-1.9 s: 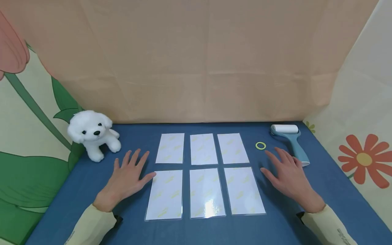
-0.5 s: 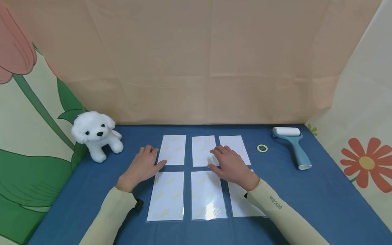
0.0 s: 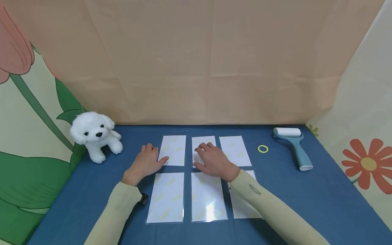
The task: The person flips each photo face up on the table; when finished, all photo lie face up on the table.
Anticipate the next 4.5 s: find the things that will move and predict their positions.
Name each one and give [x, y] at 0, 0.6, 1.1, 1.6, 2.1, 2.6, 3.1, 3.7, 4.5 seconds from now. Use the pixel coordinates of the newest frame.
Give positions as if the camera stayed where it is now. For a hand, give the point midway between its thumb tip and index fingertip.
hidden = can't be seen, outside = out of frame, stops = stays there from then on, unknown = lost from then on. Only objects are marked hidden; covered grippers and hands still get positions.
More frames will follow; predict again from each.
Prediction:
green forest photo: [173, 150] [173, 150] [173, 150] [172, 150] [175, 145] [184, 142] [189, 142] stops
left hand: [159, 156] [159, 159] [160, 158] [160, 154] [166, 143] [180, 146] [185, 155] [178, 152] [173, 151]
right hand: [193, 158] [184, 157] [182, 157] [182, 157] [177, 153] [181, 137] [191, 137] [197, 138] [198, 147]

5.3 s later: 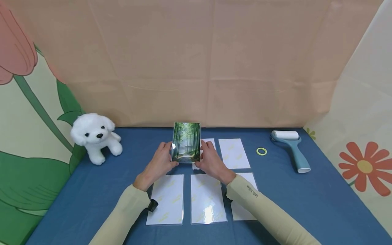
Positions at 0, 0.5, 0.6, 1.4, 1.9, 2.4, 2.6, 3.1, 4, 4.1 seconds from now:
green forest photo: [186, 142] [179, 143] [177, 145] [171, 151] [171, 153] stops
left hand: [173, 153] [166, 155] [164, 156] [158, 164] [158, 167] [158, 167] [161, 157] [176, 155] [190, 165] [190, 165]
right hand: [196, 151] [189, 152] [186, 154] [179, 164] [179, 168] [179, 168] [180, 159] [199, 153] [218, 159] [217, 160]

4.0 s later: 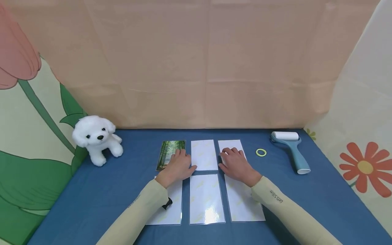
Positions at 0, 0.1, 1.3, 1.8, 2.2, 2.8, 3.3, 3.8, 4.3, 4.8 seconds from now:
car at sunset photo: [204, 155] [204, 155] [204, 153] [209, 148] [214, 148] [219, 147] [219, 143] [215, 140] [211, 140] [209, 142]
left hand: [189, 166] [189, 166] [192, 158] [199, 144] [210, 150] [213, 159] [210, 154] [202, 150] [197, 152] [195, 153]
right hand: [217, 160] [216, 161] [211, 161] [210, 148] [211, 146] [219, 143] [225, 140] [225, 141] [223, 147] [220, 152]

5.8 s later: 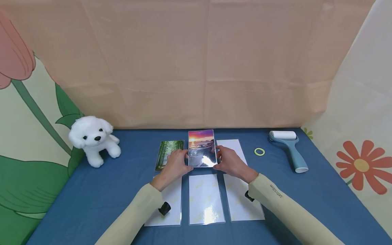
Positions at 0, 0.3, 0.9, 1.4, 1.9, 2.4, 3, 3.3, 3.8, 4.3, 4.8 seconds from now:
left hand: [189, 162] [188, 163] [189, 165] [189, 167] [188, 169] [189, 167] [201, 159] [211, 161] [220, 170] [221, 169] [222, 167]
right hand: [211, 158] [210, 161] [209, 162] [210, 163] [209, 163] [210, 160] [225, 158] [234, 160] [244, 161] stops

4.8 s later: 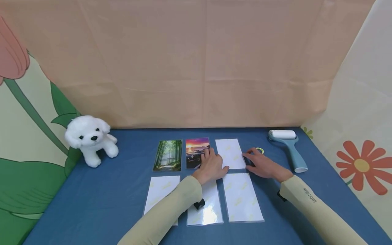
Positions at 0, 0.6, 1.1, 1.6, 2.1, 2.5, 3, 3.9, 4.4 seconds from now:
autumn leaves animal photo: [230, 154] [231, 152] [236, 147] [241, 147] [243, 146] [242, 141] [236, 138] [231, 141] [230, 143]
left hand: [220, 167] [221, 165] [231, 146] [241, 151] [246, 160] [240, 157] [224, 151] [217, 151] [218, 154]
right hand: [241, 161] [240, 161] [239, 149] [241, 145] [243, 146] [246, 140] [245, 140] [242, 150] [241, 153]

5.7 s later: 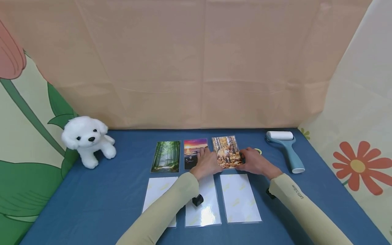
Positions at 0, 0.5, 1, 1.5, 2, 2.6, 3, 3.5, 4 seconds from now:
left hand: [216, 169] [217, 165] [214, 157] [204, 165] [191, 176] [170, 190] [157, 201] [145, 206] [143, 208]
right hand: [235, 162] [235, 161] [236, 161] [232, 167] [219, 180] [205, 197] [191, 205] [176, 214] [173, 214]

